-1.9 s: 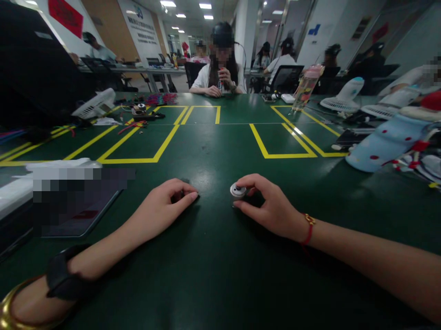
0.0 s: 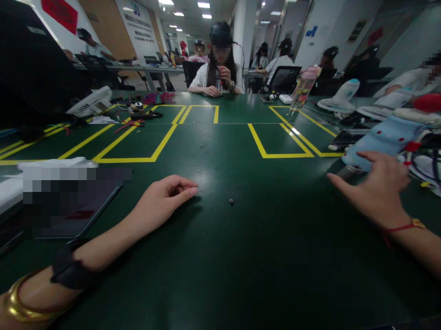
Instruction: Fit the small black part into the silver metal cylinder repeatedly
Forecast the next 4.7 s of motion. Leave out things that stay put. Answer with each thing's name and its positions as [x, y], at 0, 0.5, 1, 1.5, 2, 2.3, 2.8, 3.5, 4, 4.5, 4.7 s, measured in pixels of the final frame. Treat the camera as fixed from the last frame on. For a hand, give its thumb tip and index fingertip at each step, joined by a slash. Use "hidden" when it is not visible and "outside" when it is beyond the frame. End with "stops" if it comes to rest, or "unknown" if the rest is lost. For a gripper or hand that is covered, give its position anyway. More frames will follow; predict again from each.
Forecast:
silver metal cylinder: [347, 173] [347, 173] [347, 173] [347, 173] [341, 174] [258, 191] [239, 192] [244, 191] [344, 175] stops
small black part: [232, 201] [261, 175] [352, 164] [354, 165] [303, 175] [262, 183] [240, 184] [232, 199] [230, 200] [254, 177] [334, 158]
left hand: [198, 190]/[195, 188] [198, 193]/[197, 190] [197, 193]/[199, 191] [198, 194]/[200, 193] [198, 195]/[200, 193] [199, 194]/[200, 193] [235, 187]/[238, 185] [231, 199]/[232, 195] [197, 188]/[198, 186] [199, 190]/[200, 189] [200, 191]/[201, 190]
right hand: [329, 177]/[348, 156] [267, 178]/[264, 177] [358, 168]/[358, 164] [358, 167]/[362, 166] [341, 178]/[354, 165] [265, 200]/[264, 181] [238, 206]/[243, 176] [245, 202]/[243, 178] [334, 178]/[353, 158] [260, 182]/[257, 179] [334, 162]/[336, 159]

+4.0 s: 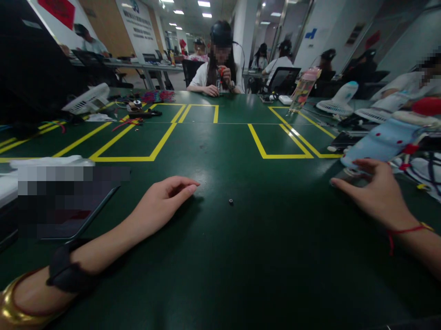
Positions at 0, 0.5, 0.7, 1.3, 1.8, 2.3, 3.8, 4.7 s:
silver metal cylinder: [345, 177] [343, 179] [343, 179] [343, 179] [343, 179] [257, 194] [333, 170] [337, 172]
small black part: [231, 201] [255, 177] [335, 159] [352, 169] [354, 170] [261, 183] [232, 205] [330, 148]
left hand: [197, 188]/[199, 186] [199, 191]/[200, 189] [201, 191]/[201, 190] [200, 193]/[200, 190] [200, 193]/[201, 192] [202, 194]/[203, 192] [200, 190]/[202, 187] [200, 192]/[202, 195]
right hand: [335, 179]/[354, 159] [262, 183]/[258, 180] [335, 164]/[336, 160] [357, 173]/[358, 168] [357, 176]/[357, 165] [262, 201]/[261, 181] [322, 176]/[331, 162] [332, 158]/[328, 156]

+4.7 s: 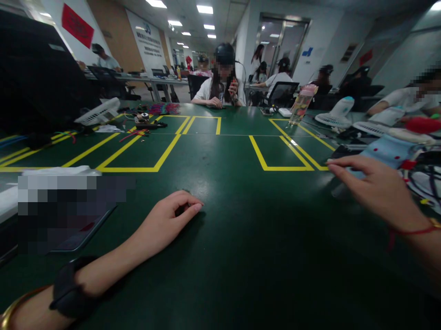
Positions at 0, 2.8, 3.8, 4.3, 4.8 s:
silver metal cylinder: [336, 186] [238, 207] [259, 198] [339, 186] [339, 186]
small black part: [327, 163] [238, 201] [229, 216] [229, 216] [276, 180]
right hand: [330, 173]/[327, 170] [237, 227]/[238, 196] [262, 210]/[261, 186] [317, 190]/[333, 167] [284, 184]/[281, 181]

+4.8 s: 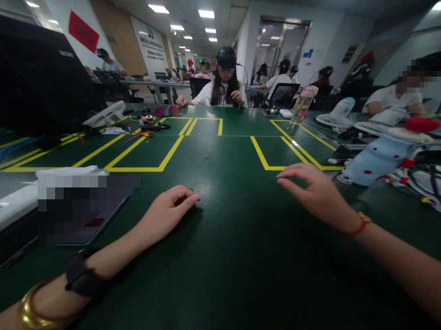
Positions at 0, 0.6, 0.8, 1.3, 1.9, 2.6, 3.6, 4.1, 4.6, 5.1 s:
silver metal cylinder: [342, 185] [342, 185] [342, 185] [342, 185] [238, 206] [244, 205] [345, 186] stops
small black part: [277, 179] [345, 173] [346, 174] [345, 175] [239, 199] [234, 211] [234, 213] [314, 166] [353, 176] [320, 182]
left hand: [199, 197]/[198, 203] [200, 197]/[198, 203] [200, 197]/[198, 203] [198, 197]/[197, 204] [201, 200]/[200, 205] [233, 208]/[233, 208] [202, 199]/[201, 199] [202, 201]/[201, 202] stops
right hand: [285, 183]/[282, 179] [348, 177]/[349, 175] [348, 179]/[349, 176] [347, 180]/[346, 174] [241, 216]/[238, 198] [247, 218]/[242, 195] [293, 196]/[296, 176] [317, 172]/[317, 170] [353, 178]/[358, 177] [353, 183]/[356, 174]

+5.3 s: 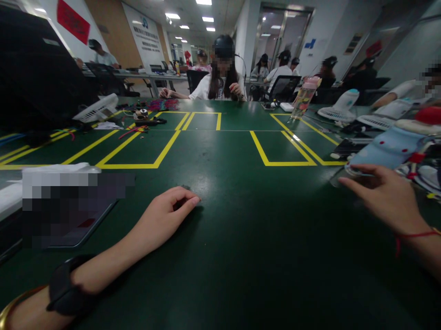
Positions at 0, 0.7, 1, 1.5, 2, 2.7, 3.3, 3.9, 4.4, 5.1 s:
silver metal cylinder: [343, 177] [238, 202] [242, 202] [254, 196] [344, 180] [344, 180] [344, 180] [344, 180] [338, 175] [236, 202]
small black part: [307, 181] [239, 195] [228, 187] [233, 210] [233, 210] [357, 167] [352, 171] [353, 170] [313, 179] [236, 195]
left hand: [200, 199]/[200, 203] [222, 198]/[227, 193] [230, 190]/[230, 190] [225, 205]/[227, 196] [197, 195]/[196, 198] [199, 197]/[196, 201] [198, 199]/[195, 203] [198, 199]/[197, 204] [199, 200]/[198, 205] [215, 200]/[218, 191]
right hand: [338, 182]/[346, 168] [240, 219]/[241, 184] [244, 217]/[240, 190] [258, 207]/[254, 180] [327, 185]/[343, 163] [356, 171]/[354, 170] [354, 175]/[355, 173] [357, 174]/[356, 169] [332, 181]/[341, 170] [238, 216]/[240, 189]

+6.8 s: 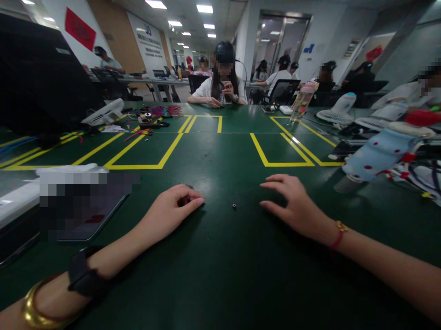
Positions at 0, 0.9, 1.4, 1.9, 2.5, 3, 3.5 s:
silver metal cylinder: [347, 184] [347, 184] [347, 184] [344, 184] [239, 198] stops
small black part: [234, 205] [353, 171] [354, 174] [310, 180] [240, 191] [243, 189] [235, 208]
left hand: [203, 199]/[202, 201] [204, 202]/[204, 204] [204, 203]/[204, 204] [203, 203]/[204, 204] [204, 202]/[204, 204] [240, 187]/[242, 188] [235, 207]/[233, 203]
right hand: [268, 203]/[266, 185] [354, 173]/[357, 173] [355, 175]/[359, 172] [351, 181]/[358, 176] [242, 208]/[238, 191] [241, 210]/[240, 188] [244, 209]/[242, 189]

